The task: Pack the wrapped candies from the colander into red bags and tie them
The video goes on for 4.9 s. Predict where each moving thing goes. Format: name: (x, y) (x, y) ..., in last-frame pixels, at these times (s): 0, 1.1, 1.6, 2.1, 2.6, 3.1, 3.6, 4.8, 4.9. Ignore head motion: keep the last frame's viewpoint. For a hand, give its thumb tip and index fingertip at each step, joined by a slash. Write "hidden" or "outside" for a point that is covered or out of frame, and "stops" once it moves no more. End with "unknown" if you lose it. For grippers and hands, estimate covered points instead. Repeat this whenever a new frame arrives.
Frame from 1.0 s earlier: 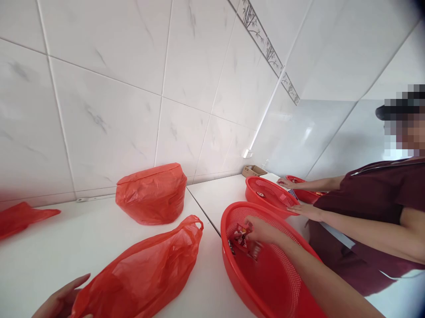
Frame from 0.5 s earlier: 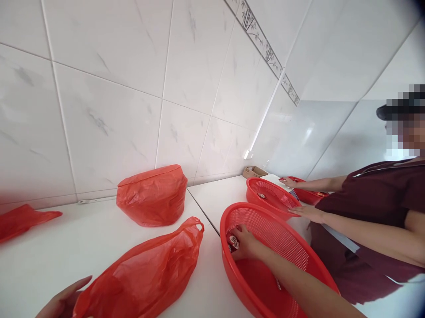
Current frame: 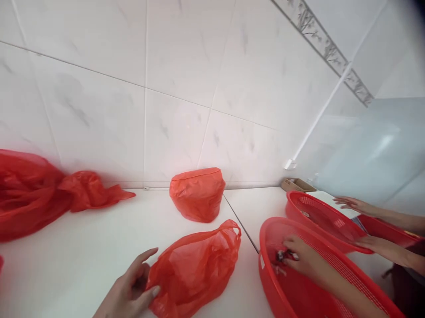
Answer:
red plastic bag: (193, 269) hidden hidden (192, 275) (186, 283) (195, 275) (201, 261) (208, 255) (208, 257)
handful of wrapped candies: (282, 257) (190, 268) (190, 268) (190, 268) (190, 268) (190, 268) hidden hidden hidden
small wrapped candies: hidden outside (293, 306) (253, 286) (212, 266) (216, 270) hidden hidden hidden
right hand: (283, 252)/(284, 254) outside/(323, 307) unknown

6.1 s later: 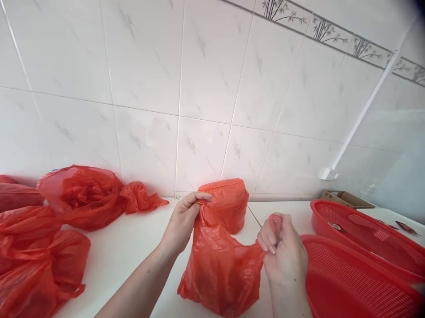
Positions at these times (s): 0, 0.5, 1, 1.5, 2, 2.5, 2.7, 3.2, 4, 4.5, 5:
red plastic bag: (221, 272) (213, 272) (212, 281) (216, 278) (218, 274) (217, 274) (215, 276) (217, 280) (222, 269) (219, 286) (220, 288)
left hand: (202, 203)/(209, 199) (209, 194)/(198, 203) (226, 239)/(231, 225) (214, 216)/(212, 226) (210, 226)/(209, 233) (178, 275)/(174, 281) (175, 286)/(166, 295) (195, 293)/(208, 259) (208, 242)/(211, 253) (216, 245)/(228, 249) (219, 250)/(225, 240)
right hand: (283, 213)/(271, 226) (253, 220)/(253, 203) (227, 217)/(227, 234) (233, 228)/(223, 236) (232, 235)/(224, 219) (242, 230)/(241, 225) (240, 234)/(239, 230) (235, 244)/(227, 241) (239, 229)/(234, 235) (212, 253)/(208, 248) (211, 242)/(212, 246)

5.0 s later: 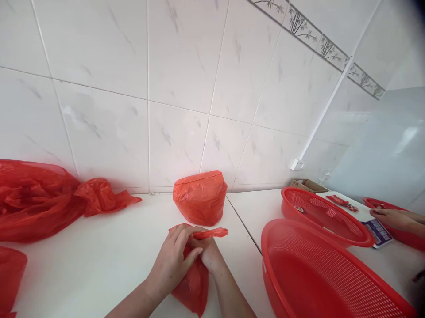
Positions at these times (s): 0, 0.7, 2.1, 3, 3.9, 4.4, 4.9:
red plastic bag: (194, 284) (190, 277) (189, 279) (190, 276) (54, 233) hidden hidden
red plastic bag: (104, 197) (104, 197) (104, 197) (104, 197) (104, 197) (104, 197) (112, 201)
left hand: (194, 245)/(201, 235) (188, 244)/(194, 248) (184, 242)/(186, 250) (178, 271)/(192, 257) (23, 234)/(46, 217) outside (117, 218)/(124, 212)
right hand: (186, 239)/(186, 243) (192, 233)/(189, 237) (190, 248)/(189, 239) (198, 233)/(199, 229) (206, 230)/(205, 233) (202, 232)/(201, 235) (202, 233)/(199, 236)

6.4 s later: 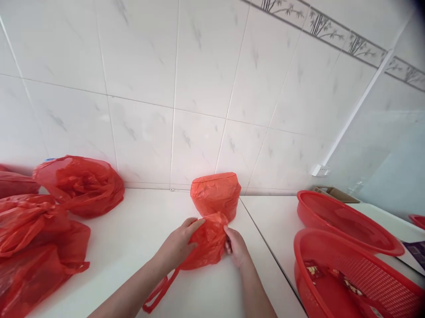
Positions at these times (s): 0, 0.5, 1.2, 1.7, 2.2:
red plastic bag: (206, 243) (202, 239) (199, 277) (202, 268) (199, 283)
left hand: (193, 245)/(207, 224) (191, 235)/(194, 221) (185, 257)/(198, 229) (173, 237)/(179, 229) (182, 273)/(198, 264)

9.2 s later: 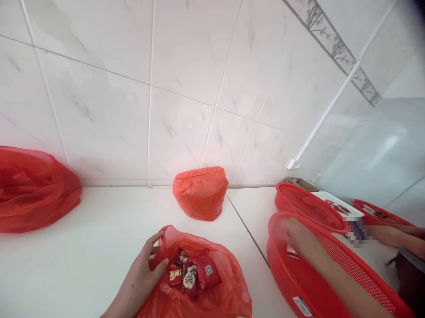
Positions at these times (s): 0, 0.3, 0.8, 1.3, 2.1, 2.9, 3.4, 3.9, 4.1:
red plastic bag: (198, 284) (193, 288) (193, 284) (185, 257) (189, 252) (204, 252) (210, 264) (218, 264) (216, 254)
bunch of red candy packets: (193, 272) (193, 272) (193, 272) (192, 250) hidden hidden hidden hidden hidden
red and white candy packet: hidden (239, 256) (199, 293) hidden hidden hidden hidden hidden hidden
left hand: (167, 253)/(164, 231) (167, 255)/(164, 231) (166, 254)/(164, 228) (151, 200)/(142, 175) (152, 185)/(151, 182) unknown

